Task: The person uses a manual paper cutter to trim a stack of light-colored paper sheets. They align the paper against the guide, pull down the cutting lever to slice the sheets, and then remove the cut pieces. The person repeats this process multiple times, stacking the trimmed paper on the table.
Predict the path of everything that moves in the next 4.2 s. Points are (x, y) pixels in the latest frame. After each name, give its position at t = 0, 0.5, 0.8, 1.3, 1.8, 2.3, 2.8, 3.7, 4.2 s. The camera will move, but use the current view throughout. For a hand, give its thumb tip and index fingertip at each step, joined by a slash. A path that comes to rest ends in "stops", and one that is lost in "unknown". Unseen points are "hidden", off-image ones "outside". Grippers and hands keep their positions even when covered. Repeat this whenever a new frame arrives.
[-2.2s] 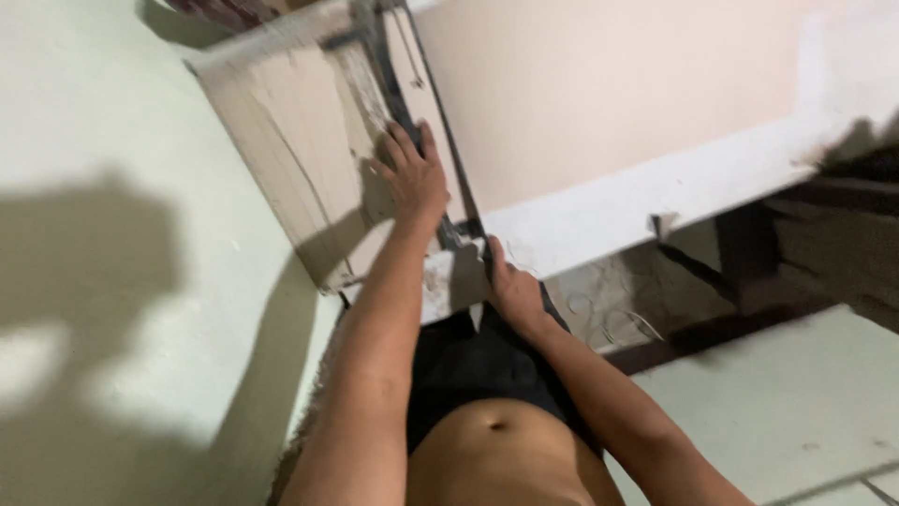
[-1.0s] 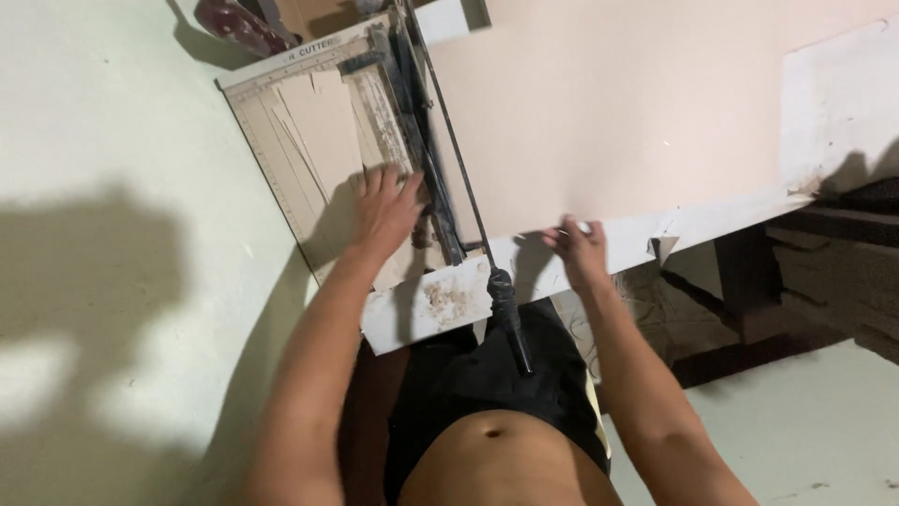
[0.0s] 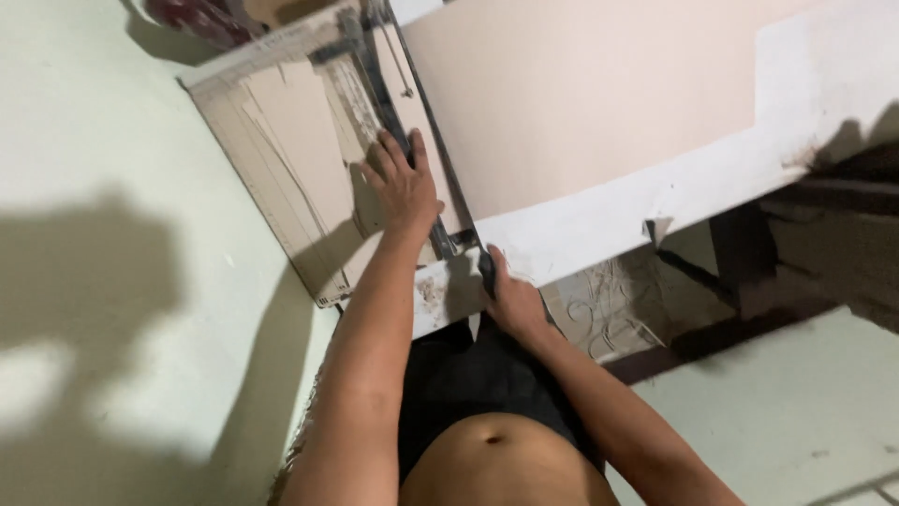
black paper cutter lever: (452, 176) (468, 217) (468, 217) (468, 217) (457, 187) (469, 218) (469, 218) (469, 218) (463, 198)
large beige paper sheet: (583, 91) (583, 91) (574, 111) (560, 85) (560, 85) (560, 85) (577, 74) (578, 86) (564, 96)
bunch of beige paper strips: (298, 157) (298, 157) (298, 157) (298, 157) (298, 157) (298, 157) (295, 139) hidden hidden
beige paper strip: (416, 119) (372, 154) (321, 149) (316, 147) (316, 147) hidden hidden hidden hidden
beige paper strip: hidden hidden hidden hidden (413, 106) (350, 155) (325, 142) hidden hidden
left hand: (442, 202)/(414, 128) (419, 241)/(417, 251) (387, 211)/(385, 194) (436, 194)/(411, 141) (434, 199)/(414, 128) (409, 237)/(404, 245) (357, 139)/(272, 128) (422, 155)/(389, 122) (439, 196)/(413, 125)
right hand: (485, 289)/(494, 243) (563, 173)/(565, 184) (546, 208)/(554, 217) (501, 228)/(509, 220) (480, 298)/(495, 248) (513, 269)/(508, 247) (586, 163)/(606, 182) (563, 179)/(564, 182) (469, 310)/(503, 243)

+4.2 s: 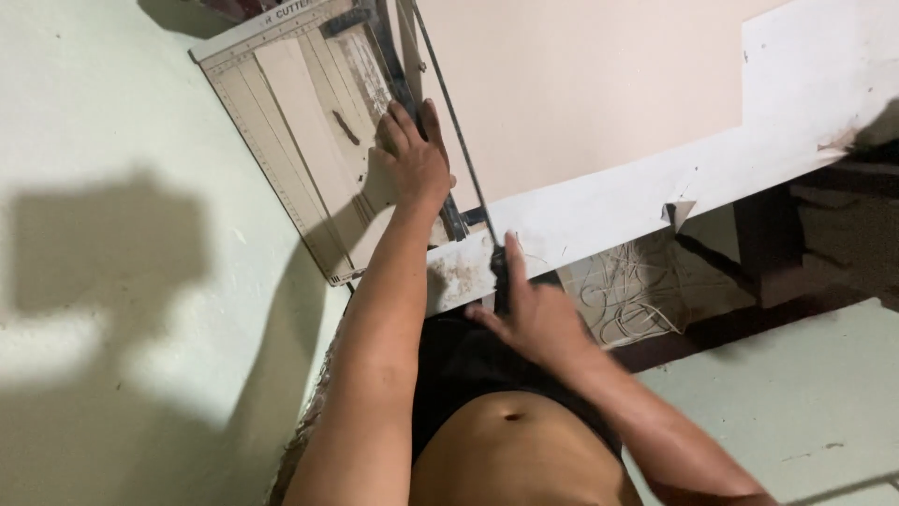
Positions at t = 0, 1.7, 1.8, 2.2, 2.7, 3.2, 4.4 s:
black paper cutter lever: (475, 183) (482, 203) (482, 203) (482, 203) (482, 203) (482, 203) (481, 191)
large beige paper sheet: (583, 77) hidden hidden (660, 51) (587, 101) (568, 79) (577, 65)
beige paper strip: (309, 141) (311, 150) (307, 148) (318, 151) (308, 154) (271, 146) (271, 146)
left hand: (451, 180)/(426, 106) (346, 179)/(297, 166) (361, 189)/(300, 180) (362, 207)/(314, 198) (351, 206)/(303, 193) (456, 179)/(425, 107) (456, 172)/(454, 126)

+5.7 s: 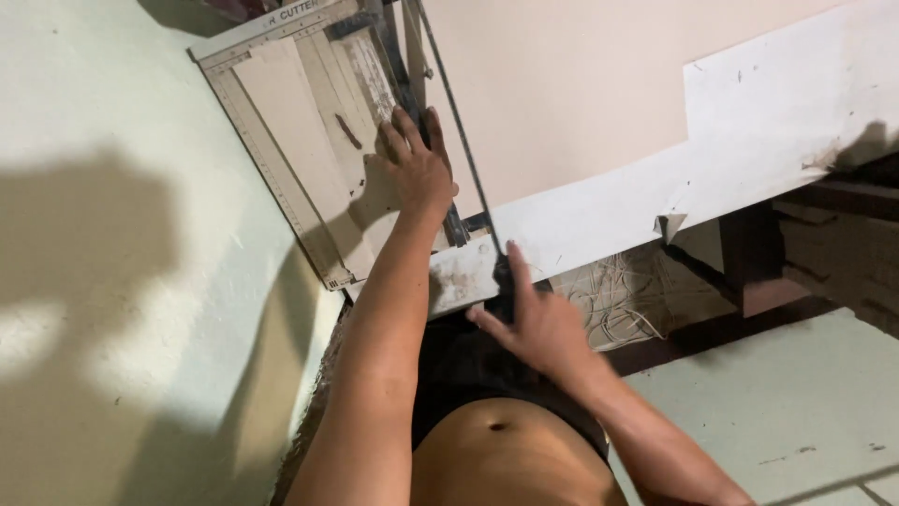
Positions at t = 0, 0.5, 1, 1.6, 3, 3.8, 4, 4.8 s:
black paper cutter lever: (479, 190) (486, 199) (490, 214) stops
large beige paper sheet: (559, 82) (559, 82) (563, 93) (548, 90) (548, 90) (534, 87) stops
beige paper strip: hidden (440, 103) (327, 160) (316, 149) (316, 149) hidden hidden hidden
beige paper strip: hidden hidden hidden hidden (345, 158) (316, 150) stops
left hand: (452, 188)/(430, 116) (461, 168)/(467, 151) (363, 223)/(374, 219) (459, 189)/(433, 114) (400, 240)/(401, 236) (408, 153)/(375, 105) (467, 181)/(428, 103) (459, 178)/(455, 137)
right hand: (480, 305)/(516, 239) (508, 300)/(522, 255) (577, 186)/(582, 196) (527, 203)/(528, 218) (546, 231)/(543, 225) (542, 188)/(540, 192) (539, 187)/(536, 199) (507, 315)/(528, 252)

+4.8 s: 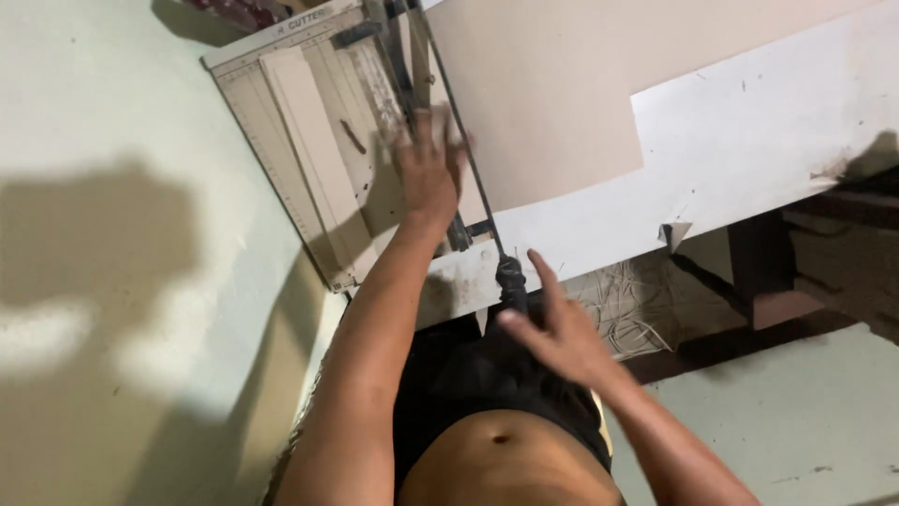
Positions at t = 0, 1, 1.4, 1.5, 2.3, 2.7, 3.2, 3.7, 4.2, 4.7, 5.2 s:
black paper cutter lever: (487, 211) (487, 211) (487, 211) (487, 211) (467, 177) (486, 218) (486, 218) (486, 206) (486, 215) stops
large beige paper sheet: (537, 96) (537, 93) (513, 101) (512, 104) (525, 100) (525, 100) (499, 105) (504, 99) (504, 99) (514, 107) (487, 106)
beige paper strip: (441, 105) (308, 143) (309, 144) (309, 144) (309, 144) (309, 144) (309, 144) hidden hidden hidden hidden
beige paper strip: hidden hidden hidden hidden (437, 120) (426, 142) (316, 142) stops
beige paper strip: hidden hidden hidden hidden hidden hidden hidden hidden (438, 110) (322, 148) (316, 148)
left hand: (458, 182)/(455, 142) (348, 163)/(281, 155) (369, 149)/(314, 119) (421, 160)/(384, 115) (456, 195)/(432, 119) (445, 229)/(441, 234) (432, 196)/(425, 150) (457, 199)/(433, 125) (463, 192)/(461, 150) (372, 231)/(385, 224) (467, 197)/(434, 122)
right hand: (501, 316)/(524, 256) (568, 178)/(577, 187) (534, 198)/(533, 205) (533, 196)/(532, 202) (500, 295)/(510, 242) (550, 214)/(552, 210) (539, 199)/(539, 204) (494, 300)/(517, 240) (489, 319)/(515, 254) (588, 176)/(593, 147) (554, 182)/(556, 149)

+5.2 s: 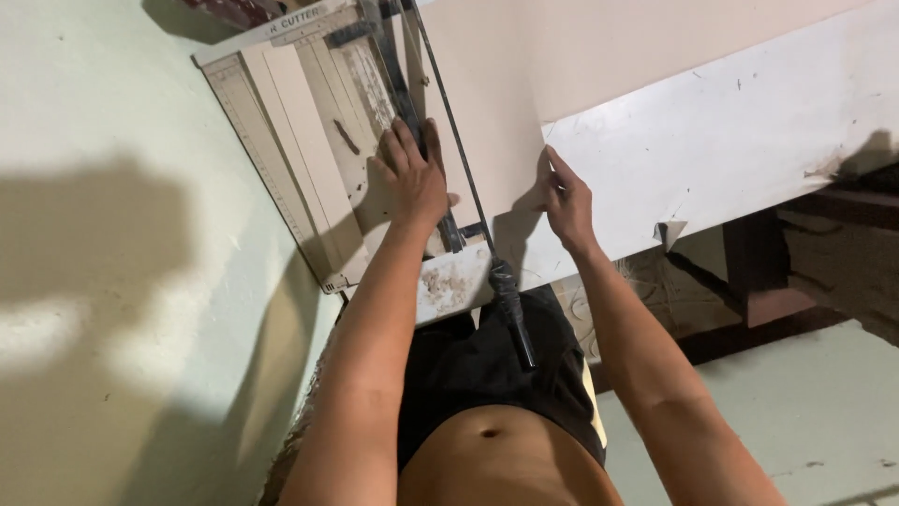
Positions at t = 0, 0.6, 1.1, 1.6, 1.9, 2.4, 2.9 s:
black paper cutter lever: (480, 218) (463, 163) (481, 215) (481, 215) (481, 215) (474, 193) (477, 204)
large beige paper sheet: (480, 105) (490, 99) (483, 105) (507, 127) (462, 114) stops
beige paper strip: hidden (430, 112) (388, 148) (335, 147) stops
left hand: (461, 197)/(427, 122) (450, 197)/(425, 120) (423, 244)/(424, 242) (420, 187)/(420, 155) (448, 189)/(428, 132) (447, 198)/(428, 137) (459, 205)/(458, 183)
right hand: (549, 181)/(550, 148) (492, 286)/(501, 238) (529, 177)/(551, 132) (563, 199)/(567, 165) (526, 186)/(521, 151) (471, 305)/(505, 238) (490, 290)/(507, 247)

